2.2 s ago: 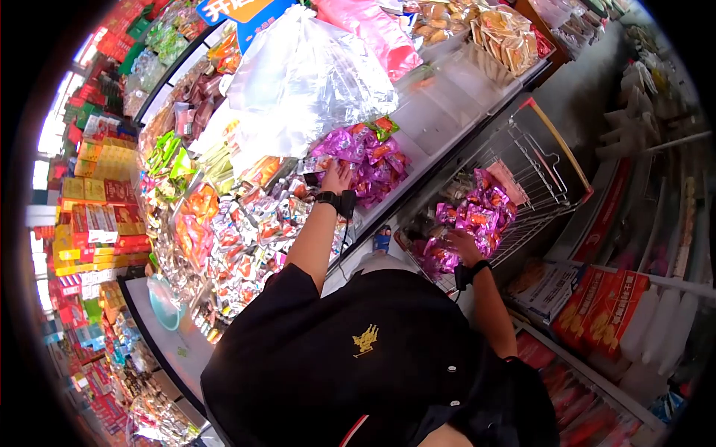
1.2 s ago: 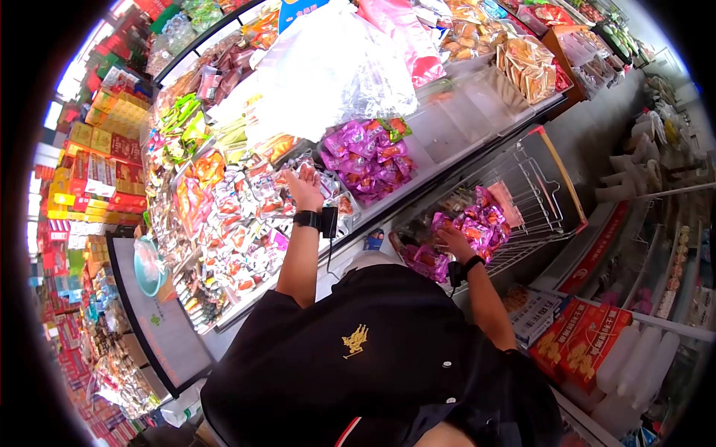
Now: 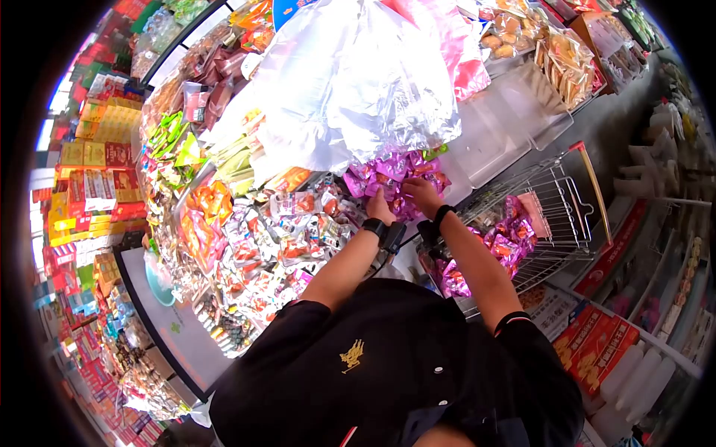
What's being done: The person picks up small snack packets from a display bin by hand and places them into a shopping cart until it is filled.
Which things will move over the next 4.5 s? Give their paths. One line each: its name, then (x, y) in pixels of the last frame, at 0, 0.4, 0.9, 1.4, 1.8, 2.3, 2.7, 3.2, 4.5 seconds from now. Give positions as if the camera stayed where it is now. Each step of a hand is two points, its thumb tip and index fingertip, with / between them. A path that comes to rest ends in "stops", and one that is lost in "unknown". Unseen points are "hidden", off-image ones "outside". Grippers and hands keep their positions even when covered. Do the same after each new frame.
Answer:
green snack packets: (434, 151) (434, 151) (434, 151) (434, 151) (434, 151) (434, 151) (434, 151) (442, 158) (501, 282)
handful of purple snack packets: (399, 201) (406, 210) (461, 249) (462, 277) (462, 277) hidden hidden hidden hidden
left hand: (397, 208)/(388, 193) (403, 220)/(407, 216) (457, 255)/(458, 254) (462, 273)/(461, 271) (450, 254)/(452, 253) (404, 191)/(405, 190) (413, 158)/(415, 154) (417, 156)/(416, 154) (469, 270)/(475, 260)
right hand: (403, 191)/(400, 185) (420, 198)/(417, 190) (490, 262)/(488, 257) (506, 300)/(503, 295) (503, 276)/(500, 270) (466, 209)/(462, 203) (440, 160)/(440, 159) (447, 163)/(446, 163) (508, 296)/(507, 290)

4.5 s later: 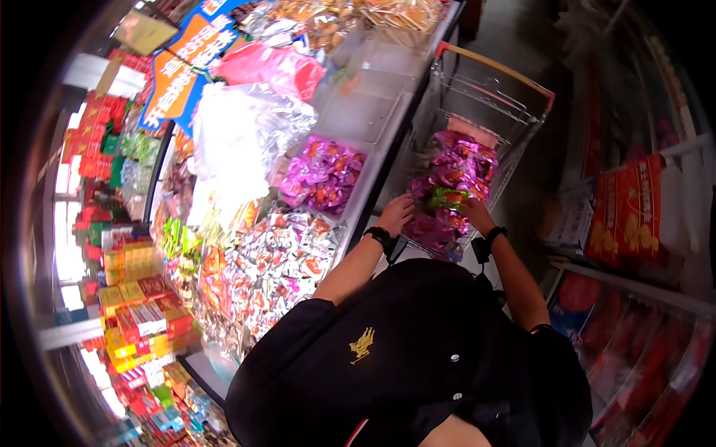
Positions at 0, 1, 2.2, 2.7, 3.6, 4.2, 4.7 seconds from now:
handful of purple snack packets: hidden (327, 168) (365, 179) (433, 209) (424, 222) hidden hidden
handful of purple snack packets: hidden hidden hidden hidden (344, 162) (332, 151) (335, 153)
left hand: (409, 208)/(413, 197) (304, 172)/(306, 170) (349, 189)/(355, 187) (417, 205)/(420, 205) (374, 194)/(374, 186) (324, 157)/(322, 150) (322, 156)/(318, 151)
right hand: (459, 206)/(458, 203) (330, 150)/(330, 145) (378, 172)/(376, 163) (452, 206)/(450, 194) (443, 193)/(443, 191) (336, 161)/(337, 156) (340, 152)/(347, 146)

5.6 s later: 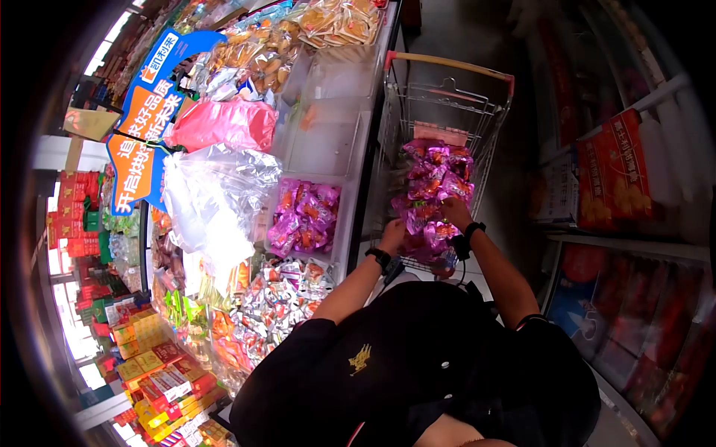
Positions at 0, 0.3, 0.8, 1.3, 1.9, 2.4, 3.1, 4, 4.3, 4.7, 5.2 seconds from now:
handful of purple snack packets: (423, 218) (431, 239) hidden hidden hidden hidden hidden hidden hidden hidden hidden
handful of purple snack packets: hidden hidden (318, 224) (312, 222) (311, 223) (314, 217) (429, 239) (417, 249) hidden hidden hidden
left hand: (408, 227)/(410, 222) (413, 220)/(414, 210) (338, 230)/(339, 225) (326, 230)/(330, 226) (323, 236)/(327, 231) (313, 223)/(315, 219) (414, 240)/(418, 235) (364, 242)/(365, 236) (322, 232)/(324, 227) (325, 220)/(328, 218) (321, 219)/(321, 215)
right hand: (442, 206)/(441, 204) (452, 202)/(452, 196) (385, 206)/(384, 204) (303, 209)/(303, 203) (299, 210)/(297, 203) (331, 204)/(335, 202) (449, 234)/(449, 230) (425, 219)/(425, 215) (374, 208)/(372, 202) (315, 200)/(316, 193) (317, 202)/(317, 197)

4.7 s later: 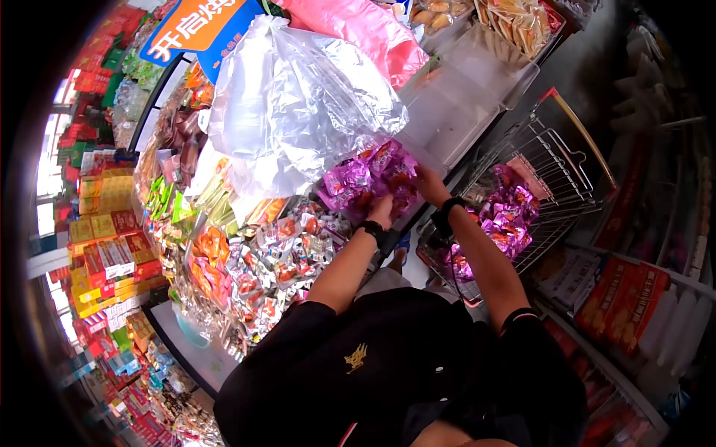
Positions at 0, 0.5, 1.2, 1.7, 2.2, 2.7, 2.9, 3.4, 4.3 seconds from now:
left hand: (395, 194)/(398, 193) (398, 194)/(396, 187) (409, 225)/(413, 215) (471, 248)/(469, 248) (452, 242)/(451, 245) (469, 259)/(469, 259) (470, 273)/(468, 266) (451, 302)/(447, 297) (385, 291)/(384, 289)
right hand: (414, 177)/(415, 168) (402, 173)/(403, 167) (454, 218)/(459, 204) (487, 242)/(489, 236) (467, 231)/(474, 223) (493, 244)/(498, 239) (518, 270)/(524, 266) (508, 357)/(509, 355) (459, 361)/(458, 361)

